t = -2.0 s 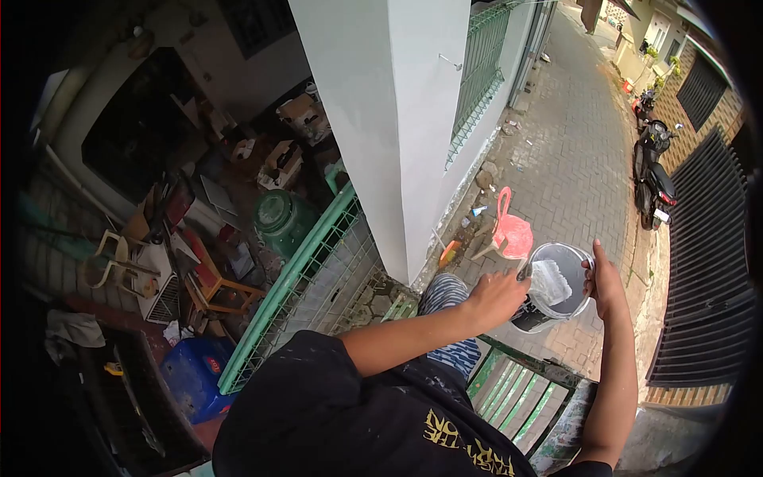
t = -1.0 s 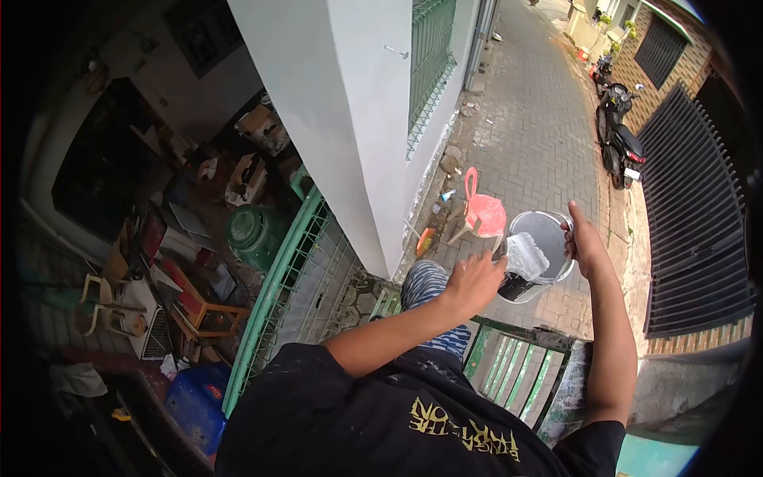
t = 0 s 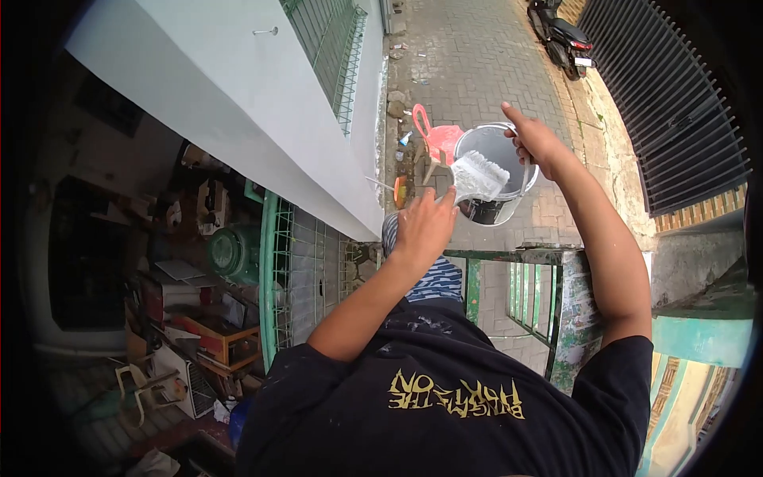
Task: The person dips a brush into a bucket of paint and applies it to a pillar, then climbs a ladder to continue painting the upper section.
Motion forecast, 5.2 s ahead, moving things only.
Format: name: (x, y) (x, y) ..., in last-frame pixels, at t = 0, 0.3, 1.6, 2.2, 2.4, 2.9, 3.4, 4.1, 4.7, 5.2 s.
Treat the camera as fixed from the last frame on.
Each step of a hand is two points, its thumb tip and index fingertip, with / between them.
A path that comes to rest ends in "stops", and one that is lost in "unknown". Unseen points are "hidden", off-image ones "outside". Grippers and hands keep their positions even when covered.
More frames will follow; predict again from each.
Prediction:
wide paint brush: (473, 179) (446, 178) (263, 188) (290, 203) (285, 215) (199, 154) (279, 191) (186, 126) (211, 158) (279, 188)
black paint bucket: (494, 175) (479, 178) (470, 174) (467, 177) stops
left hand: (455, 213)/(451, 190) (429, 220)/(418, 190) (279, 222)/(264, 218) (295, 233)/(284, 229) (283, 232)/(277, 234) (199, 190)/(194, 184) (284, 219)/(273, 214) (203, 172)/(189, 168) (224, 202)/(212, 198) (286, 218)/(274, 212)

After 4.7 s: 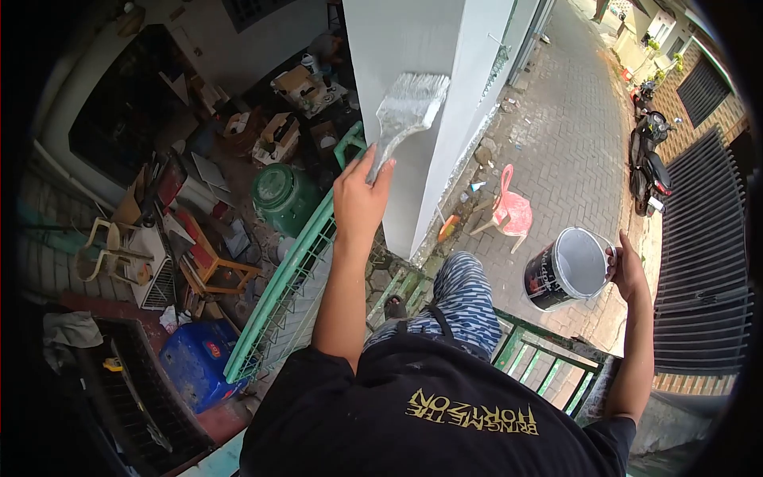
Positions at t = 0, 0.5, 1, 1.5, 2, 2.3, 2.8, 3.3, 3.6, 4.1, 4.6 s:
wide paint brush: (404, 113) (404, 174) (400, 174) (395, 109) (403, 189) (403, 109) (406, 54) (399, 210) (399, 197) (381, 119) (402, 164)
left hand: (392, 163)/(373, 148) (394, 205)/(383, 192) (388, 191)/(378, 185) (377, 156)/(365, 141) (389, 204)/(379, 197) (382, 131)/(367, 115) (384, 102)/(363, 83) (390, 225)/(383, 218) (390, 211)/(384, 207) (360, 161)/(348, 146) (386, 196)/(377, 184)

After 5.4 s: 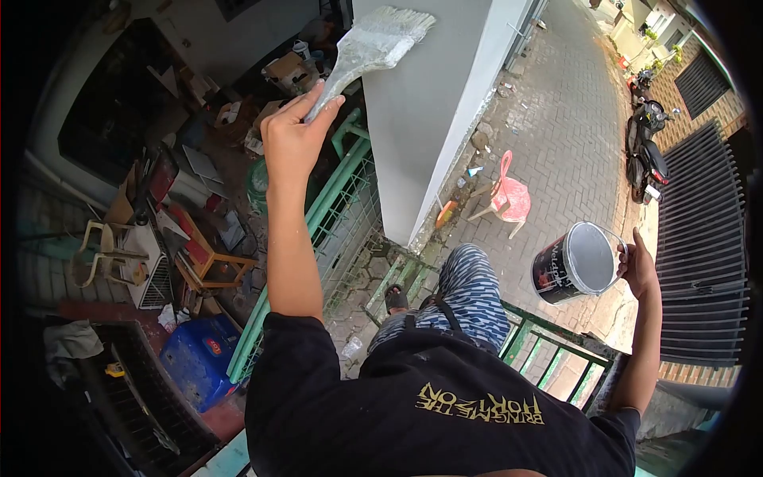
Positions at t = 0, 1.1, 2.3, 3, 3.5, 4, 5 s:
wide paint brush: (367, 50) (333, 28) (347, 24) (371, 175) (366, 56) (383, 102) (387, 151)
left hand: (344, 105)/(325, 87) (309, 84)/(291, 71) (319, 74)/(301, 59) (361, 182)/(353, 175) (340, 92)/(318, 79) (365, 140)/(349, 128) (374, 184)/(361, 178)

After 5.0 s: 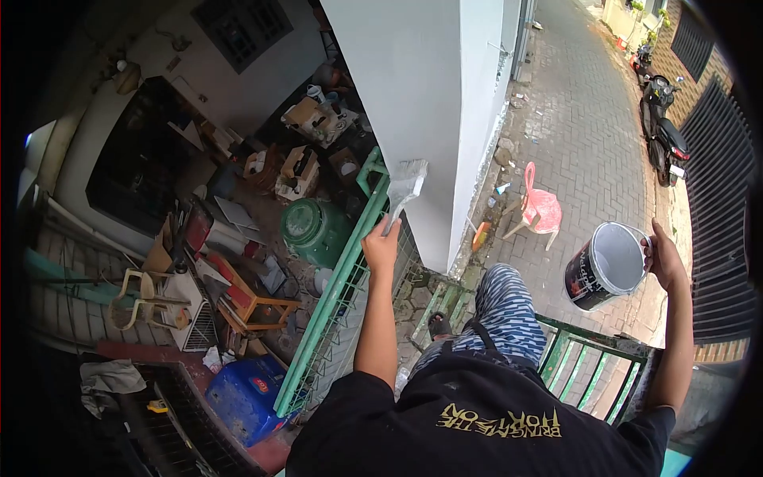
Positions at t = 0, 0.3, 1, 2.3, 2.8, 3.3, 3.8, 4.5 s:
wide paint brush: (404, 187) (384, 107) (400, 190) (381, 209) (343, 105) (391, 135) (398, 134) (419, 107)
left hand: (396, 220)/(384, 216) (392, 165)/(371, 145) (390, 207)/(381, 196) (374, 216)/(368, 210) (324, 136)/(311, 120) (382, 177)/(369, 164) (378, 159)/(365, 141) (406, 158)/(387, 142)

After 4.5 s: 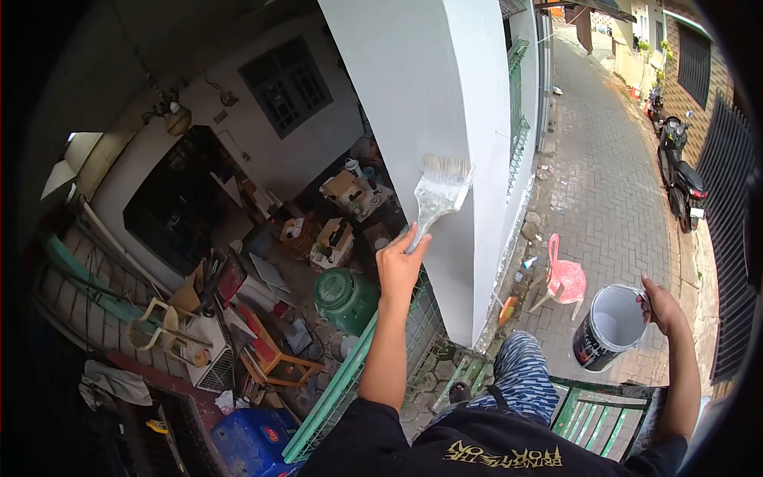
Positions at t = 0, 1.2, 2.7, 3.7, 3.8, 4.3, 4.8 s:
wide paint brush: (438, 196) (433, 191) (413, 222) (398, 234) (407, 238) (426, 298) (411, 249)
left hand: (426, 238)/(412, 224) (427, 235)/(410, 225) (409, 257)/(396, 247) (397, 267)/(387, 259) (404, 271)/(395, 263) (419, 308)/(411, 302) (402, 272)/(392, 264)

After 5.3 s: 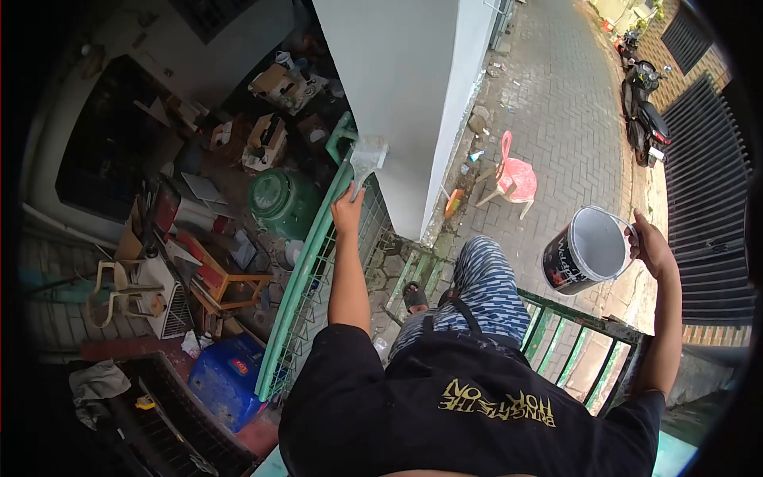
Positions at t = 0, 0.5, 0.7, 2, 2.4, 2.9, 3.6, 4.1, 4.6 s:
wide paint brush: (366, 160) (371, 166) (348, 130) (319, 58) (318, 2) (368, 133) outside (413, 90) (415, 102)
black paint bucket: (587, 249) (588, 248) (586, 249) (591, 258) (590, 259) (593, 260) (592, 263) (596, 265) (598, 270)
left hand: (362, 190)/(351, 182) (364, 182)/(354, 174) (343, 167)/(329, 158) (297, 101)/(277, 88) (292, 64)/(270, 55) (355, 161)/(337, 149) (320, 34)/(287, 19) (396, 143)/(374, 125) (387, 125)/(369, 106)
right hand: (637, 209)/(629, 236) (638, 210)/(629, 237) (637, 209)/(630, 237) (632, 216)/(626, 242) (630, 218)/(625, 245) (628, 220)/(624, 247) (628, 220)/(625, 247) (626, 225)/(624, 248) (627, 228)/(623, 250)

